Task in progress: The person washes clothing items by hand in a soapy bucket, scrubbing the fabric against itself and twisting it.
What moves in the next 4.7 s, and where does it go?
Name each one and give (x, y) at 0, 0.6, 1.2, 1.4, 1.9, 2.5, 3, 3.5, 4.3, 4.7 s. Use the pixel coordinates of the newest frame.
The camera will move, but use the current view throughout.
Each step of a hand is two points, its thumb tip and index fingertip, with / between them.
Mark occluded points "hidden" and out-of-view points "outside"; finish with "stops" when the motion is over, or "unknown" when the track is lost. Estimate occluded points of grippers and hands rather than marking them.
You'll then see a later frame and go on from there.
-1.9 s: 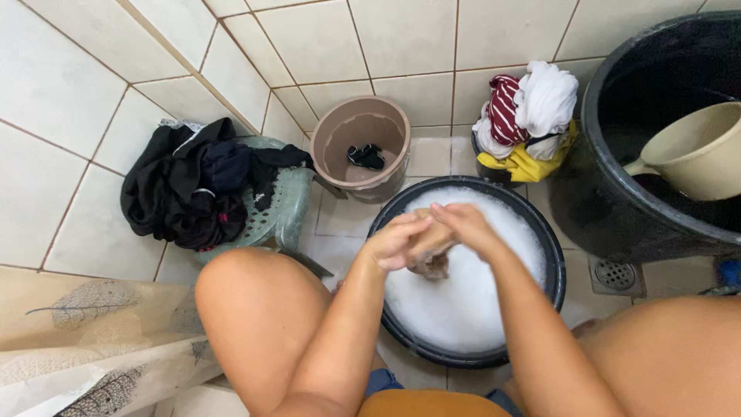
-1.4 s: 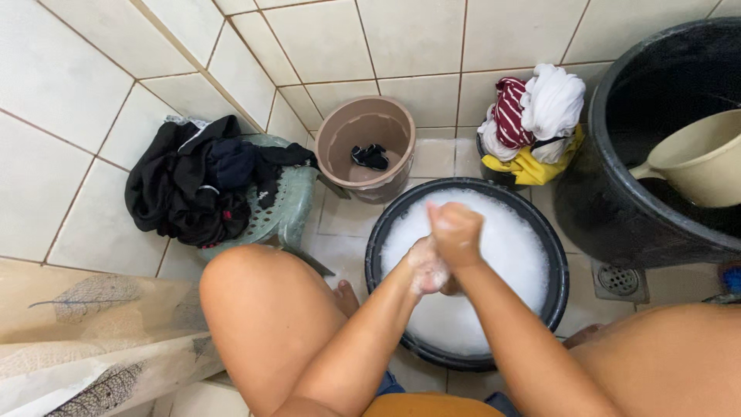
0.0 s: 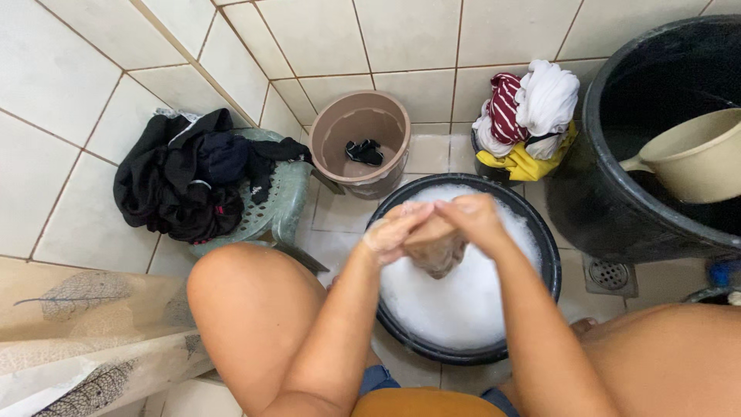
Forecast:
tan small garment: (437, 247) (443, 256) (449, 265) (433, 264) (437, 213) (437, 235) (450, 235) (431, 231) hidden hidden
left hand: (422, 205)/(442, 211) (441, 207)/(453, 214) (428, 226)/(448, 221) (414, 207)/(439, 203) (442, 223)/(462, 219) (448, 246)/(445, 230) (478, 250)/(450, 224) (423, 208)/(414, 190) (447, 209)/(447, 209) (433, 203)/(435, 223)
right hand: (446, 203)/(452, 218) (423, 213)/(430, 226) (445, 212)/(440, 220) (423, 218)/(419, 222) (420, 219)/(426, 230) (451, 192)/(454, 206) (457, 202)/(431, 214) (444, 219)/(441, 190) (433, 214)/(430, 212) (419, 226)/(425, 219)

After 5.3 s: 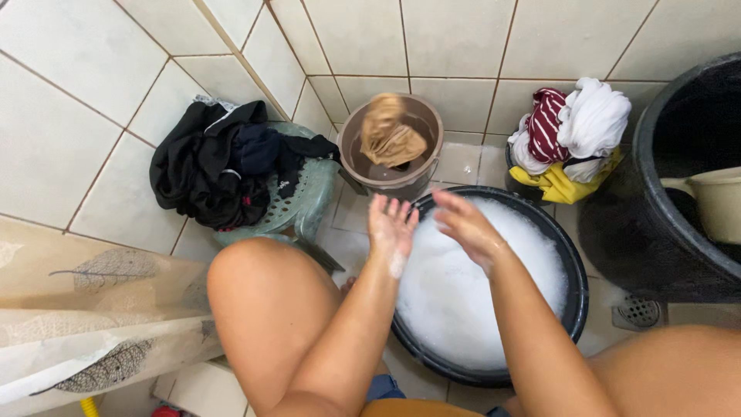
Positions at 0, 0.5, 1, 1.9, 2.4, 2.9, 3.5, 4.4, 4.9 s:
tan small garment: (390, 134) (386, 157) stops
mint green small garment: hidden hidden (461, 211) (483, 219) (505, 236) (468, 259) (484, 275) (477, 251) (472, 237)
left hand: (371, 198)/(381, 198) (401, 237)/(404, 239) (446, 215)/(457, 217) (428, 202)/(422, 215) (427, 204)/(431, 213) (436, 209)/(453, 213) (457, 224)/(470, 242) (466, 224)/(476, 238) (445, 217)/(464, 223)
right hand: (444, 217)/(443, 195) (422, 276)/(421, 279) (429, 231)/(441, 215) (546, 202)/(539, 205) (584, 207)/(571, 206) (502, 215)/(496, 223) (435, 222)/(446, 235) (457, 211)/(462, 229) (514, 198)/(511, 208)

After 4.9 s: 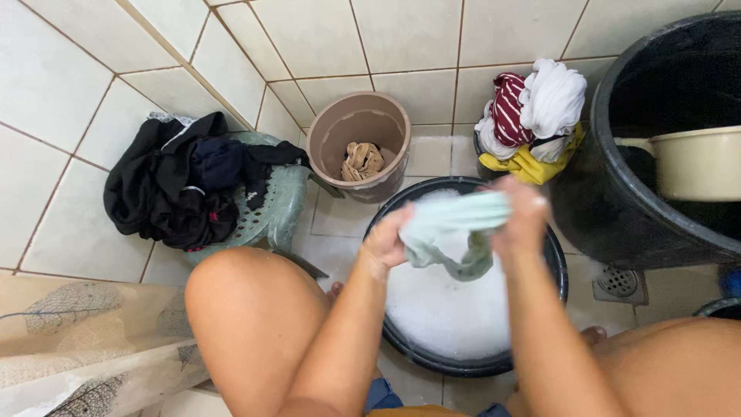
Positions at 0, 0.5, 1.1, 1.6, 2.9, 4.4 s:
mint green small garment: (452, 229) (461, 259) (425, 258) (489, 255) (455, 240) (444, 268)
left hand: (422, 212)/(442, 216) (439, 209)/(465, 223) (434, 196)/(451, 203) (433, 200)/(447, 209) (423, 203)/(444, 202) (443, 206)/(461, 223)
right hand: (488, 186)/(486, 197) (439, 200)/(439, 196) (477, 187)/(472, 193) (420, 212)/(439, 225) (439, 207)/(438, 209) (449, 202)/(452, 210)

